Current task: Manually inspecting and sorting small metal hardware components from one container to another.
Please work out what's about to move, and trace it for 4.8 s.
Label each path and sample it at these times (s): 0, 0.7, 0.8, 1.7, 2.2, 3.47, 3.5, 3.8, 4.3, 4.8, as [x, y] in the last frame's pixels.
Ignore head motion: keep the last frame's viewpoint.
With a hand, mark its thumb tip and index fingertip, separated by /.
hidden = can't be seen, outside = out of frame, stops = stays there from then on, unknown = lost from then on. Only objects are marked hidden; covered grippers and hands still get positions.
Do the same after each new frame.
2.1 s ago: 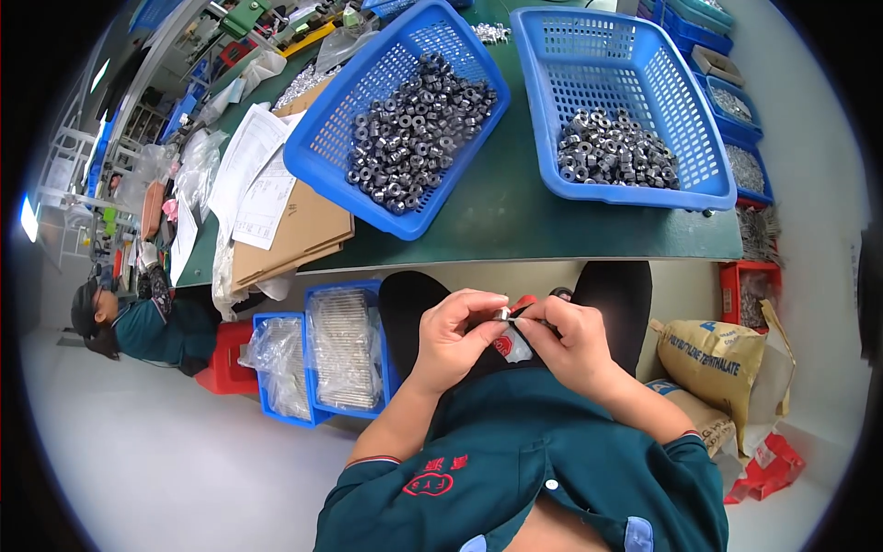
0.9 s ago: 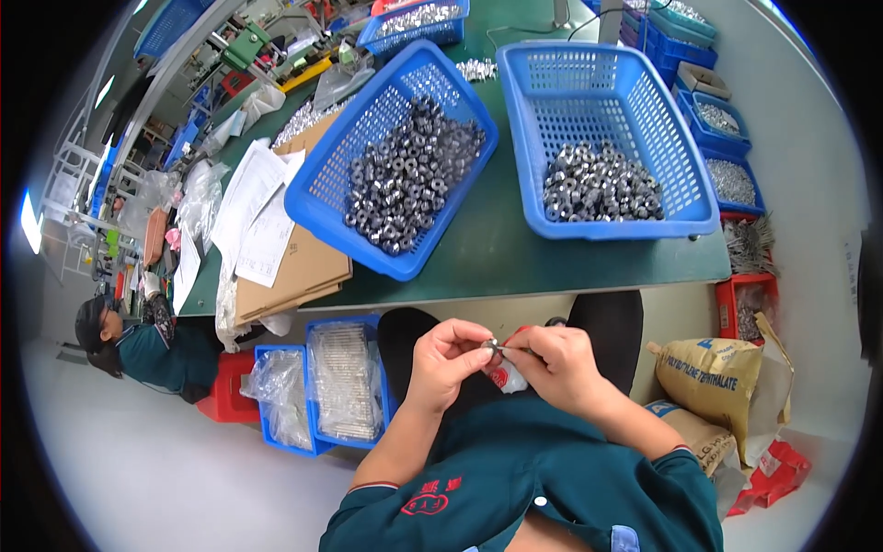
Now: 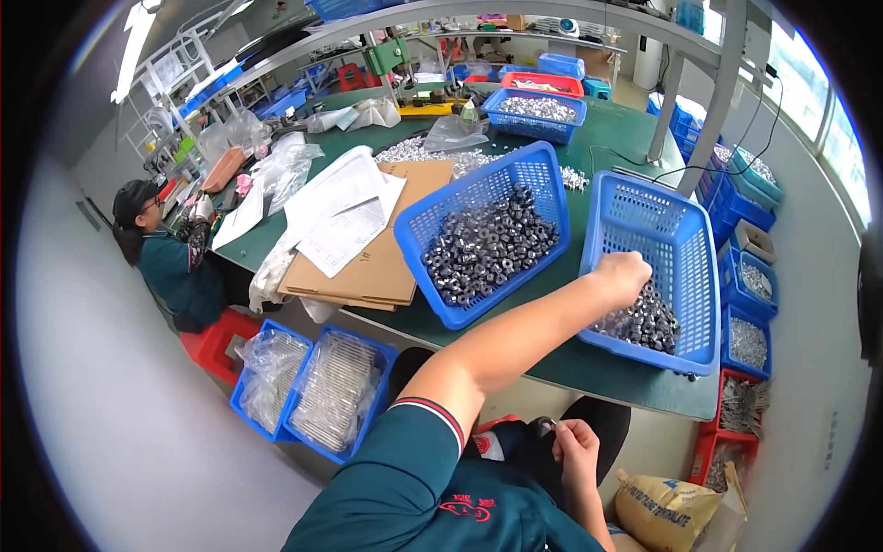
thin metal gauge pin: [553, 425] [535, 428] [536, 430] [542, 405] [524, 403] [516, 403] [516, 404] [517, 399] [571, 395] [560, 430]
small shiny metal nut: hidden hidden hidden [510, 374] [514, 397] [503, 395] [505, 396] [508, 393] [617, 304] hidden
left hand: [629, 283]/[634, 282] [463, 246]/[464, 242] [464, 252]/[464, 248] [501, 375]/[513, 361] [505, 398]/[516, 384] [493, 394]/[501, 382] [495, 394]/[502, 383] [501, 395]/[509, 382] [608, 307]/[618, 297] [639, 295]/[643, 293]
right hand: [561, 423]/[555, 430] [539, 428]/[536, 433] [539, 430]/[535, 435] [546, 410]/[548, 411] [525, 406]/[533, 407] [519, 411]/[524, 407] [518, 411]/[523, 408] [522, 407]/[527, 408] [576, 396]/[569, 402] [563, 430]/[565, 432]

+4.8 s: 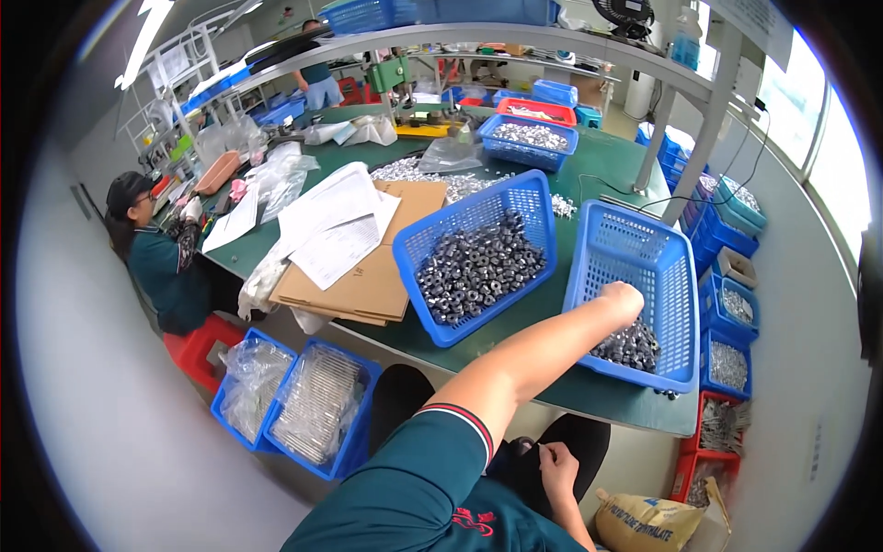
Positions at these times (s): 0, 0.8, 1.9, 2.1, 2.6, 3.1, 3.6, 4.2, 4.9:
thin metal gauge pin: [541, 447] [549, 441] [545, 447] [546, 447] [523, 451] [529, 454] [507, 461] stops
left hand: [619, 317]/[622, 315] [477, 272]/[479, 267] [489, 341]/[499, 336] [489, 343]/[500, 337] [486, 346]/[497, 340] [490, 341]/[499, 336] [492, 342]/[502, 338] [496, 340]/[505, 336] [480, 345]/[491, 334]
right hand: [544, 447]/[546, 449] [550, 441]/[554, 442] [546, 449]/[549, 449] [546, 448]/[550, 448] [525, 453]/[529, 456] [532, 456]/[536, 460] [504, 461]/[511, 463] stops

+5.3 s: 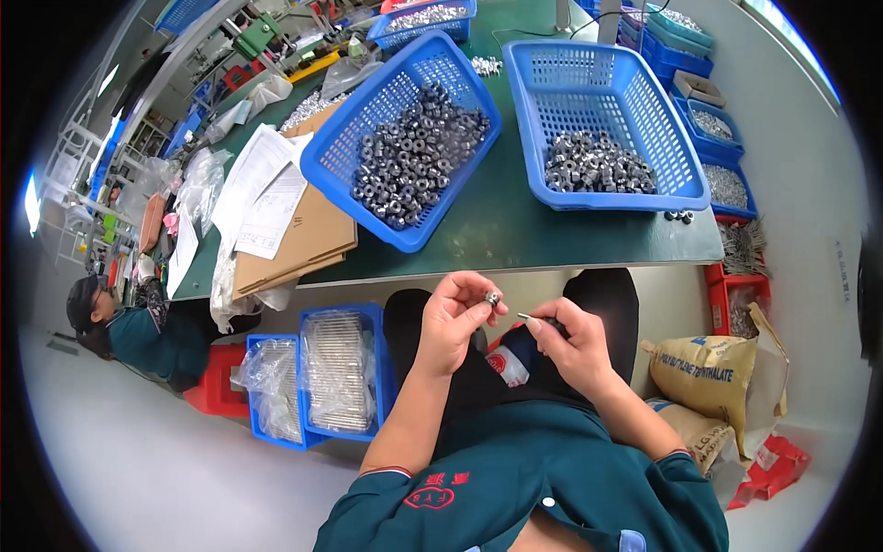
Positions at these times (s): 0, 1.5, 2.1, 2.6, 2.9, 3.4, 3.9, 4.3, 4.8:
thin metal gauge pin: [527, 317] [520, 342] [554, 313] [544, 343] [547, 337] [541, 340] [544, 340] [549, 337] [522, 350]
small shiny metal nut: [493, 299] [509, 341] hidden hidden hidden hidden hidden hidden hidden
small shiny metal nut: hidden hidden hidden hidden hidden hidden hidden [482, 274] [507, 349]
left hand: [489, 306]/[486, 285] [501, 347]/[512, 311] [524, 280]/[545, 248] [578, 158]/[586, 159] [504, 133]/[519, 121] [436, 215]/[432, 201] [443, 216]/[439, 206] [477, 275]/[482, 263] [501, 356]/[510, 335]
right hand: [530, 326]/[534, 321] [525, 347]/[527, 342] [557, 314]/[549, 322] [544, 345]/[550, 345] [549, 340]/[553, 339] [543, 341]/[547, 339] [546, 341]/[551, 341] [552, 341]/[555, 340] [522, 356]/[528, 350]

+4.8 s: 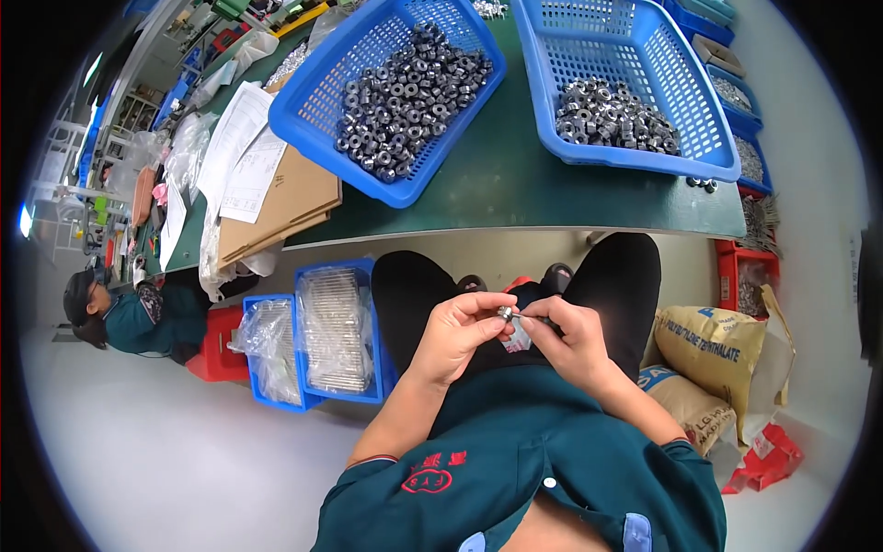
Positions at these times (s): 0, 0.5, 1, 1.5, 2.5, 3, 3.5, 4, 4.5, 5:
thin metal gauge pin: [523, 316] [520, 325] [519, 322] [532, 306] [547, 287] [544, 288] [544, 288] [551, 275] [529, 293] [533, 305]
small shiny metal nut: hidden hidden hidden hidden hidden hidden [417, 130] [494, 238] [515, 291] [518, 303]
left hand: [500, 321]/[510, 298] [501, 329]/[508, 295] [499, 326]/[511, 288] [509, 307]/[542, 275] [543, 68]/[551, 60] [415, 146]/[412, 130] [424, 141]/[419, 129] [497, 249]/[494, 229] [512, 298]/[513, 283] [516, 311]/[517, 299]
right hand: [523, 323]/[530, 316] [524, 324]/[524, 333] [524, 322]/[527, 322] [539, 303]/[535, 313] [550, 290]/[555, 289] [548, 290]/[552, 289] [547, 292]/[551, 291] [555, 281]/[559, 275] [537, 298]/[542, 292] [537, 312]/[540, 310]

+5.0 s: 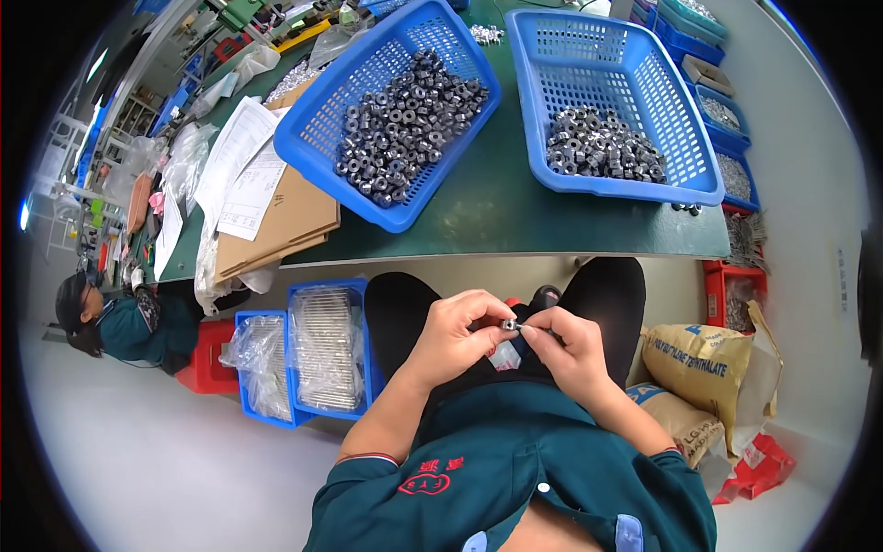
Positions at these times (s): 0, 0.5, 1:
left hand: [507, 332]/[508, 321] [490, 315]/[498, 304] [506, 318]/[513, 309]

